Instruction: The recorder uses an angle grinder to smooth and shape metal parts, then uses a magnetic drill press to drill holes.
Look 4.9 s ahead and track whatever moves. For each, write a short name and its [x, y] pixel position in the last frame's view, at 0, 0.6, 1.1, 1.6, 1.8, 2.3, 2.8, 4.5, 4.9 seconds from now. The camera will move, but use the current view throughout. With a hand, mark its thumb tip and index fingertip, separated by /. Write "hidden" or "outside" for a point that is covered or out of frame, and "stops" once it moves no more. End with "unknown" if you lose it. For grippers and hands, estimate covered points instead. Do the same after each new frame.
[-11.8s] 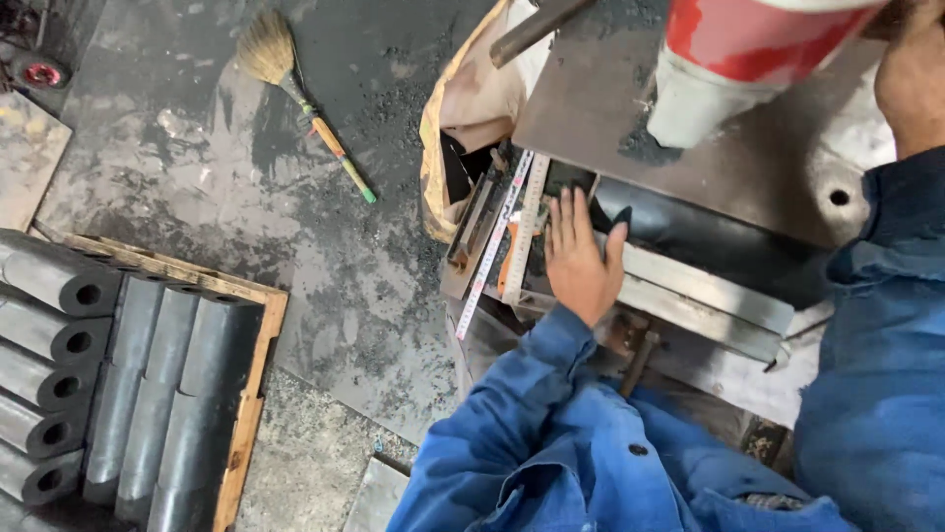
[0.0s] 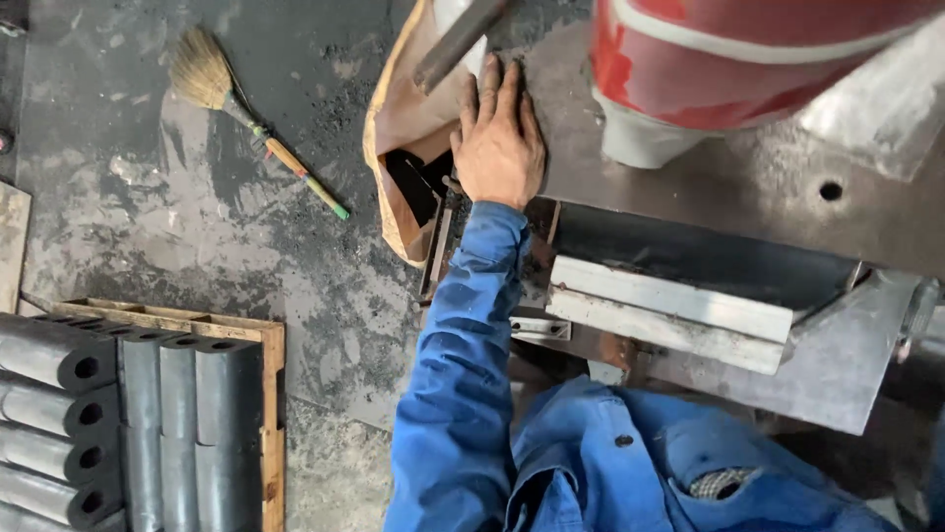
large steel open-ended wrench: [827, 312] [827, 312] [827, 312] [845, 305] [852, 302] [888, 388] [708, 450] [626, 469] [572, 437]
long rusty square-head clamp bolt: [623, 369] [623, 369] [623, 369] [623, 369] [628, 379] [635, 364] [645, 370] [653, 357] [646, 351]
left hand: [527, 101]/[514, 63] [522, 98]/[508, 64] [511, 106]/[493, 70] [592, 396]/[585, 364] [629, 413]/[622, 391] [629, 402]/[621, 410] [596, 407]/[624, 386] [632, 387]/[656, 406] [592, 378]/[628, 386]

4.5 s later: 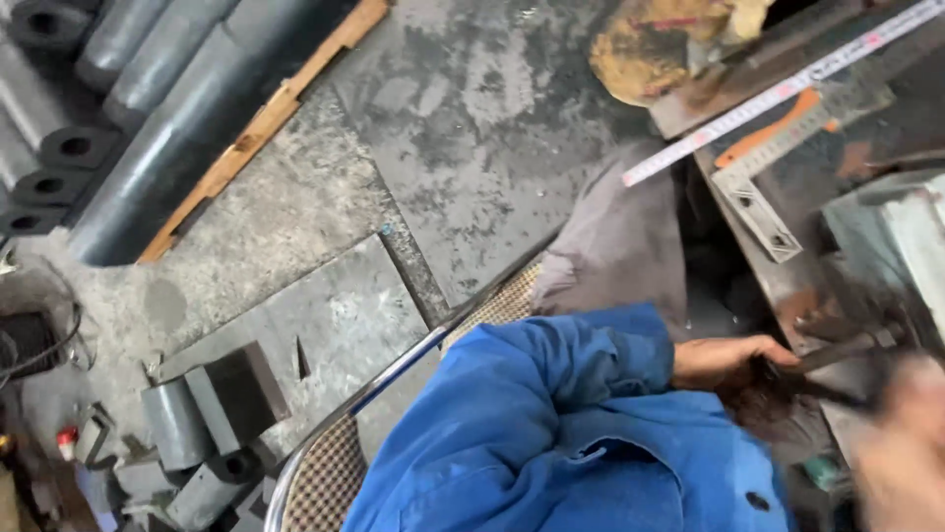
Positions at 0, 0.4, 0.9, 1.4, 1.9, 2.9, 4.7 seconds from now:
large steel open-ended wrench: [849, 400] [760, 346] [687, 302] [941, 455] [876, 424] [677, 338] hidden
long rusty square-head clamp bolt: [834, 355] [837, 344] [842, 331] [847, 337] [820, 335] [763, 329] [747, 315]
left hand: [789, 363]/[793, 395] [753, 328]/[769, 362] [772, 326]/[787, 373] [786, 308]/[812, 354] [808, 331]/[828, 352] [722, 317]/[716, 348] [772, 348]/[735, 371]
right hand: [844, 336]/[886, 319] [632, 216]/[662, 205] [599, 262]/[615, 259] outside outside [603, 333]/[609, 324] unknown

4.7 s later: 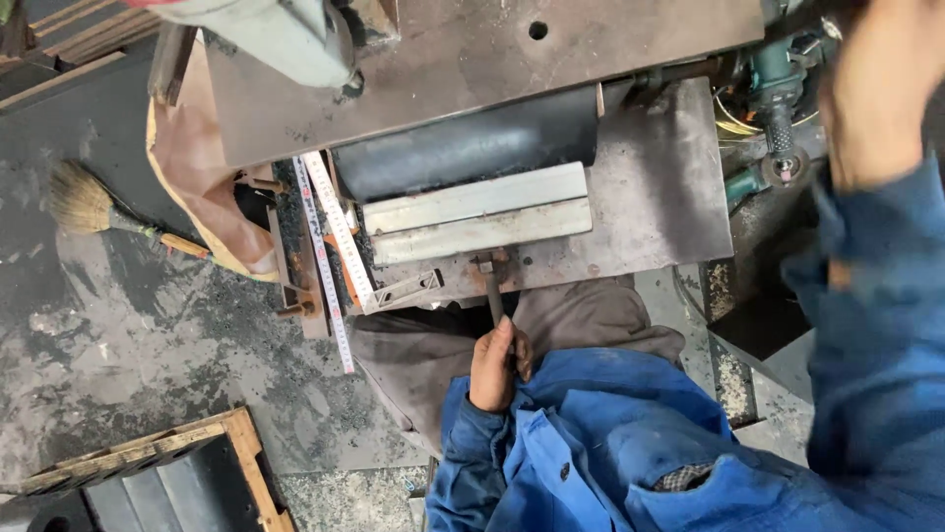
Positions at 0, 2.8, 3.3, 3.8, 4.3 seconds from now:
large steel open-ended wrench: hidden hidden [776, 203] [678, 210] [678, 210]
long rusty square-head clamp bolt: [495, 299] [490, 332] [497, 324] stops
dark threaded clamp bolt: [682, 72] [682, 72] [682, 72] [683, 89] [687, 97]
left hand: [501, 323]/[515, 355] [497, 354]/[510, 385] [485, 346]/[516, 369] [491, 361]/[519, 363] [494, 362]/[519, 355]

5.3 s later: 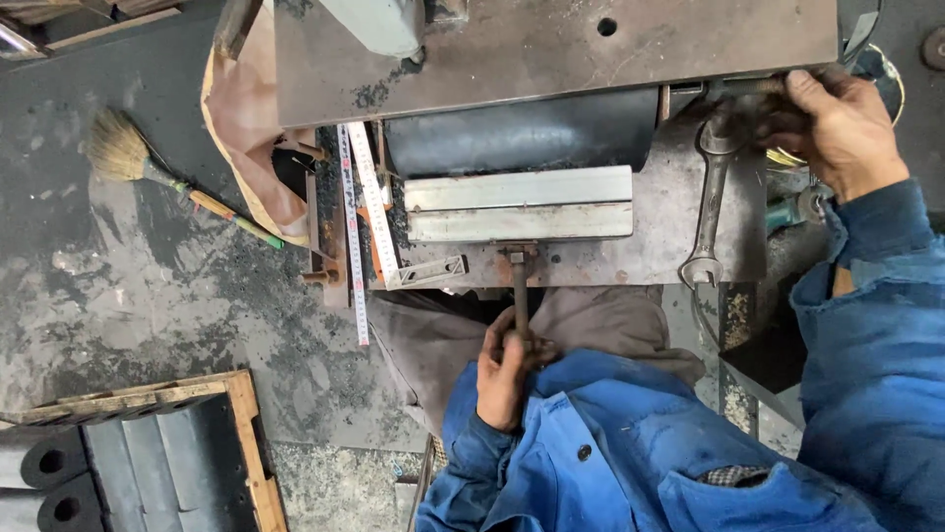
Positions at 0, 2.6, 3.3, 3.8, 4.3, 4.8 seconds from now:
silver double-tube metal block: [518, 205] [518, 205] [582, 233] [785, 258] [636, 333] [192, 260]
long rusty square-head clamp bolt: [521, 299] [534, 334] stops
left hand: [504, 335]/[518, 310] [435, 276]/[416, 255] [474, 241]/[473, 234] [625, 291]/[617, 266] [496, 360]/[495, 350] [104, 431]/[127, 381]
right hand: [793, 85]/[787, 67] [758, 136]/[790, 116] [672, 267]/[691, 225] [900, 267]/[900, 233] [742, 294]/[764, 269] [318, 239]/[309, 147]

